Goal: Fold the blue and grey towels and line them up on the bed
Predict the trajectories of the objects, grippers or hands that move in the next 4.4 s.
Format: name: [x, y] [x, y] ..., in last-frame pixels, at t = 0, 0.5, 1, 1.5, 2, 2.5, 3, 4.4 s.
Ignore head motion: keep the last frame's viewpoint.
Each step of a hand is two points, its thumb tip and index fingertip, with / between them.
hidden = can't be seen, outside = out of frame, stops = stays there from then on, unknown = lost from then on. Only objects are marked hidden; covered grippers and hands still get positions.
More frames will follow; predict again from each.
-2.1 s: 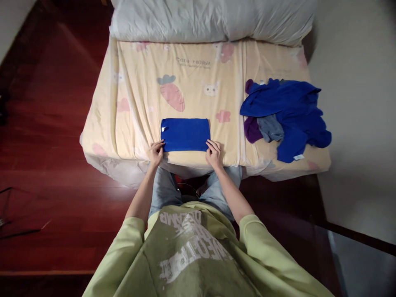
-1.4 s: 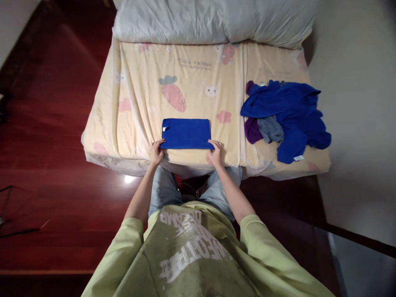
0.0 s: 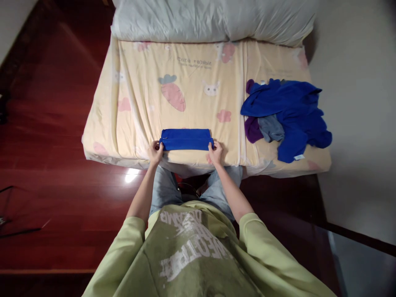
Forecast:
blue towel: [186, 139] [186, 140] [186, 139] [186, 138] [186, 142] [185, 142] [186, 143] [97, 130]
left hand: [161, 143]/[161, 144] [162, 143]/[161, 142] [166, 149]/[166, 142] [163, 144]/[164, 141] [160, 141]/[161, 142] [161, 140]/[160, 138] [166, 145]/[169, 141] [97, 150]/[101, 145]
right hand: [210, 142]/[210, 144] [212, 144]/[208, 141] [208, 151]/[206, 141] [211, 146]/[209, 140] unknown

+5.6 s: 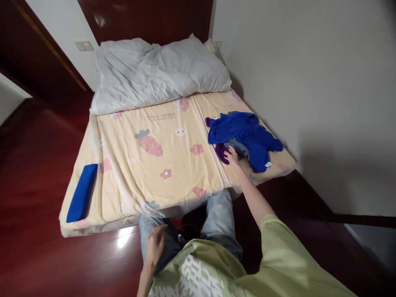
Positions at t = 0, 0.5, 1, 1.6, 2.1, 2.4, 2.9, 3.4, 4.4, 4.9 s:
blue towel: [232, 127] [233, 126] [201, 158] [189, 181] [182, 195] [174, 212] [164, 233] [162, 228] [166, 157] [166, 159]
left hand: [166, 229]/[171, 228] outside/[270, 296] outside [174, 247]/[172, 241] [137, 292]/[145, 280] outside outside outside outside [81, 213]/[89, 205]
right hand: [224, 152]/[227, 146] [220, 138]/[221, 135] [184, 192]/[181, 188] [174, 242]/[172, 235] [170, 246]/[161, 246] [175, 240]/[163, 239] [213, 211]/[203, 204] [237, 199]/[229, 194] [244, 135]/[247, 130] [231, 169]/[230, 167]

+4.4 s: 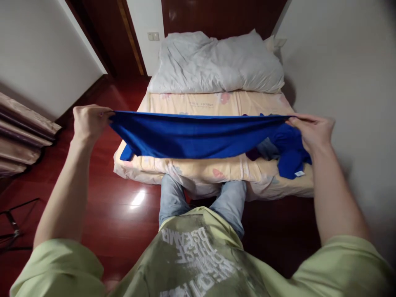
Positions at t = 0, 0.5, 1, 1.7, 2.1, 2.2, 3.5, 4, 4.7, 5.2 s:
blue towel: [198, 134] [197, 137] [196, 155] [195, 157] [195, 157] [195, 156] [196, 147] stops
left hand: [112, 111]/[114, 110] [137, 147]/[141, 145] [149, 171]/[150, 169] [156, 136]/[155, 135] [158, 136]/[155, 136] [157, 136]/[155, 136] [165, 129]/[161, 125] [168, 134]/[163, 130] [158, 159]/[151, 153] [179, 196]/[177, 187]
right hand: [285, 118]/[289, 116] [259, 153]/[258, 152] [249, 175]/[246, 175] [237, 141]/[237, 140] [235, 145]/[236, 144] [235, 145]/[235, 143] [232, 131]/[234, 129] [224, 138]/[227, 133] [232, 157]/[235, 152] [217, 168]/[220, 163]

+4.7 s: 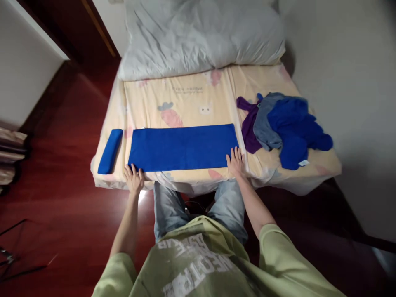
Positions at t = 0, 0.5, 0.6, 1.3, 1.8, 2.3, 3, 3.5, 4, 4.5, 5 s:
blue towel: [184, 148] [184, 148] [184, 148] [183, 148] [184, 149] [185, 150] [184, 150] [187, 142] [200, 121] [203, 130] [200, 149]
left hand: [142, 171]/[134, 164] [173, 209]/[170, 198] [173, 208]/[170, 197] [173, 209]/[170, 198] [171, 169]/[172, 172] unknown
right hand: [228, 156]/[231, 149] [212, 171]/[215, 165] [206, 172]/[207, 169] [187, 169]/[187, 168] [186, 168]/[184, 167] [186, 168]/[184, 168] [187, 167]/[184, 167] [202, 164]/[200, 165] unknown

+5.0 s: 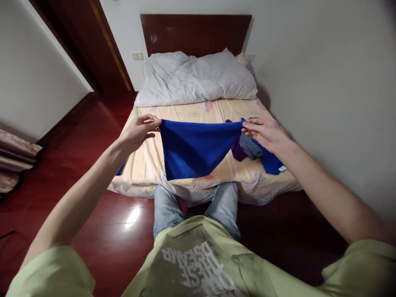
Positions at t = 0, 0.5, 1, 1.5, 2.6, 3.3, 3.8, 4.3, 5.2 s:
blue towel: [197, 148] [193, 100] [189, 155] [190, 158] [189, 164] [190, 165] [190, 166] [190, 163] [189, 155]
left hand: [162, 121]/[156, 122] [157, 87]/[153, 90] [175, 170]/[170, 170] [172, 175]/[169, 178] [173, 146]/[176, 146] [173, 145]/[175, 146] [172, 146]/[174, 146] [171, 142]/[170, 145] [189, 145]/[188, 140]
right hand: [240, 122]/[246, 123] [228, 82]/[232, 84] [209, 163]/[213, 163] [211, 170]/[213, 174] [205, 145]/[200, 145] [202, 144]/[201, 145] [201, 144]/[201, 144] [200, 141]/[204, 142] [189, 145]/[188, 139]

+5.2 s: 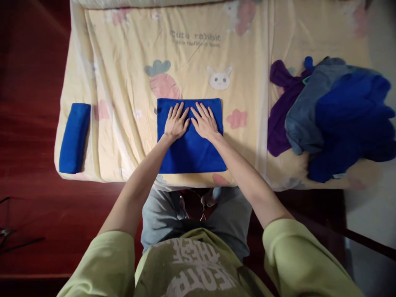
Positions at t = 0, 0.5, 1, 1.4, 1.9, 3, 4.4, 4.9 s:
blue towel: [191, 136] [191, 136] [191, 136] [191, 136] [192, 149] [191, 140] stops
left hand: [192, 120]/[190, 108] [184, 155]/[184, 140] [178, 178]/[186, 168] [159, 175]/[169, 166] [158, 189]/[168, 181] [159, 166]/[159, 164] [160, 166]/[159, 165] [160, 166]/[157, 167]
right hand: [192, 120]/[191, 107] [201, 150]/[202, 135] [210, 177]/[201, 168] [224, 171]/[213, 167] [227, 185]/[215, 180] [226, 164]/[223, 162] [224, 161]/[223, 163] [224, 161]/[225, 159]

